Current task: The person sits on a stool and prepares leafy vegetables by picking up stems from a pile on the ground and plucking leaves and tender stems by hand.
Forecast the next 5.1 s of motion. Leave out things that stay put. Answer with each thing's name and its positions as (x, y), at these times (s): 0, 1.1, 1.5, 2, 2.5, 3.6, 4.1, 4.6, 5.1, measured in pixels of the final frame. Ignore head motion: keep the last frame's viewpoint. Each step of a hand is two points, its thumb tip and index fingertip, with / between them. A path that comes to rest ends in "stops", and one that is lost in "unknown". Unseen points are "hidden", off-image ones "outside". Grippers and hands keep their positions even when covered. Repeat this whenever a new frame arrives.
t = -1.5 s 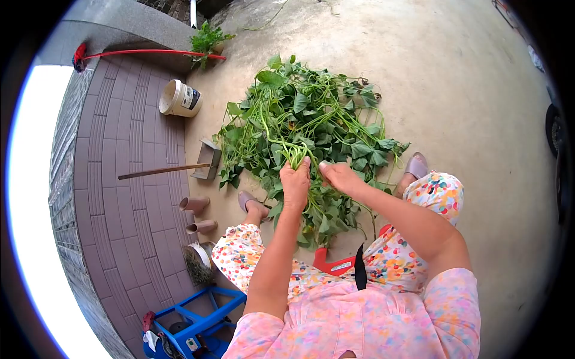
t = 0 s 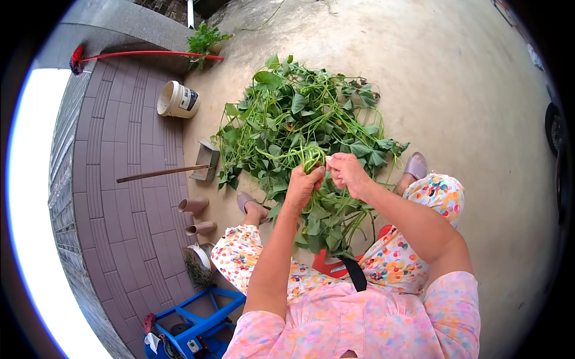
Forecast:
bunch of plucked leafy stems: (308, 171) (324, 187) (296, 173) (290, 174) (274, 172) (285, 162) (261, 165) (307, 184) (305, 177)
long green vine: (325, 160) (340, 150) (309, 164) (310, 166) (307, 170) (313, 165) (320, 158) (330, 147) (319, 161)
left hand: (321, 165)/(322, 166) (342, 188)/(340, 185) (311, 169)/(308, 169) (307, 172)/(300, 167) (284, 162)/(283, 158) (297, 153)/(293, 152) (273, 158)/(266, 163) (321, 188)/(318, 182) (321, 175)/(317, 179)
right hand: (330, 159)/(333, 168) (338, 147)/(336, 155) (319, 166)/(324, 183) (317, 172)/(324, 179) (316, 176)/(323, 183) (321, 172)/(326, 179) (330, 168)/(334, 176) (334, 151)/(334, 161) (331, 153)/(329, 165)

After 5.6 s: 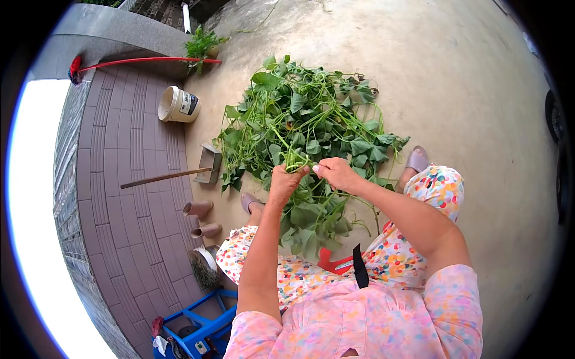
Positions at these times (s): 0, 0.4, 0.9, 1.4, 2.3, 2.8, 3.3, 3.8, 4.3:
bunch of plucked leafy stems: (291, 172) (286, 170) (247, 169) (312, 180) (259, 175) (317, 180) (301, 175) (175, 222) (254, 307)
long green vine: (307, 164) (311, 160) (326, 148) (320, 148) (325, 147) (321, 151) (311, 153) (319, 144) (328, 156)
left hand: (309, 168)/(305, 171) (298, 157)/(293, 154) (256, 161)/(249, 160) (324, 178)/(322, 173) (268, 171)/(265, 169) (331, 183)/(330, 179) (314, 176)/(314, 169) (182, 212)/(178, 213) (241, 298)/(238, 299)
right hand: (316, 168)/(323, 179) (316, 164)/(323, 174) (331, 156)/(334, 166) (327, 153)/(329, 163) (329, 153)/(330, 163) (327, 154)/(327, 162) (319, 155)/(319, 173) (321, 154)/(325, 164) (336, 166)/(337, 173)

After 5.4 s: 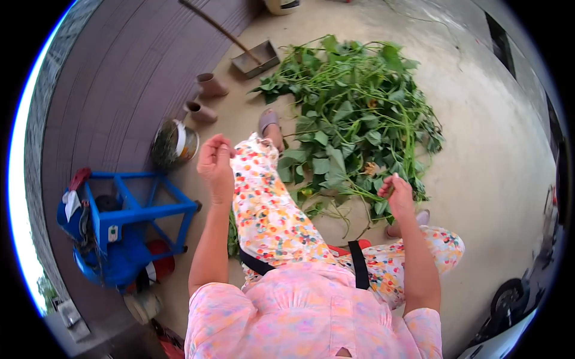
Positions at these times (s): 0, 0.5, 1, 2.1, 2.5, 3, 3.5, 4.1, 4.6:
long green vine: (404, 166) (383, 163) (381, 165) (346, 156) (319, 105) (327, 49) (404, 126) (454, 24) (455, 62)
small bunch of plucked leafy stems: hidden hidden hidden (341, 145) (346, 139) (396, 146) (422, 184) (465, 47) (361, 155)
left hand: (225, 145)/(225, 138) (375, 200)/(377, 195) (377, 185)/(378, 189) (342, 92)/(348, 106) (361, 96)/(362, 102) (414, 118)/(411, 116) (435, 179)/(433, 181) (496, 82)/(493, 84) (378, 146)/(376, 146)
right hand: (396, 175)/(388, 181) (395, 171)/(389, 185) (400, 166)/(391, 175) (373, 199)/(375, 199) (384, 203)/(384, 198) (387, 204)/(383, 201) (374, 225)/(371, 220) (382, 217)/(378, 211) (381, 214)/(377, 212)

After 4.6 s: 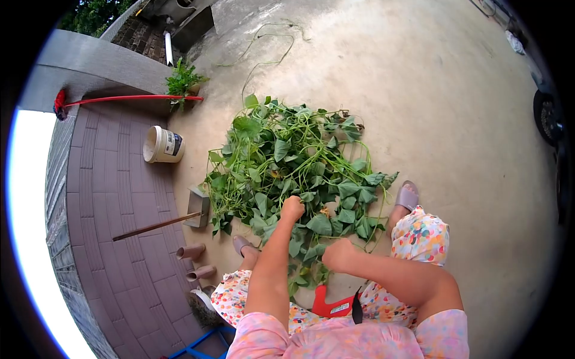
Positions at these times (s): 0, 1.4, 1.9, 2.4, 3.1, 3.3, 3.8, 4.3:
long green vine: (293, 196) (303, 221) (293, 218) (323, 186) (281, 226) (283, 228) (294, 226) (293, 226)
small bunch of plucked leafy stems: (296, 224) (301, 272) (303, 271) (302, 278) (278, 265) (278, 261) (244, 256) (282, 246)
left hand: (301, 205)/(301, 204) (300, 250)/(305, 253) (301, 239)/(309, 238) (298, 252)/(299, 246) (287, 241)/(289, 237) (287, 239)/(290, 240) (255, 230)/(256, 231) (269, 225)/(277, 227)
right hand: (335, 264)/(334, 263) (319, 230)/(323, 229) (300, 229)/(294, 230) (321, 192)/(313, 191) (294, 242)/(293, 244) (295, 242)/(297, 240) (301, 232)/(305, 239) (299, 232)/(303, 238)

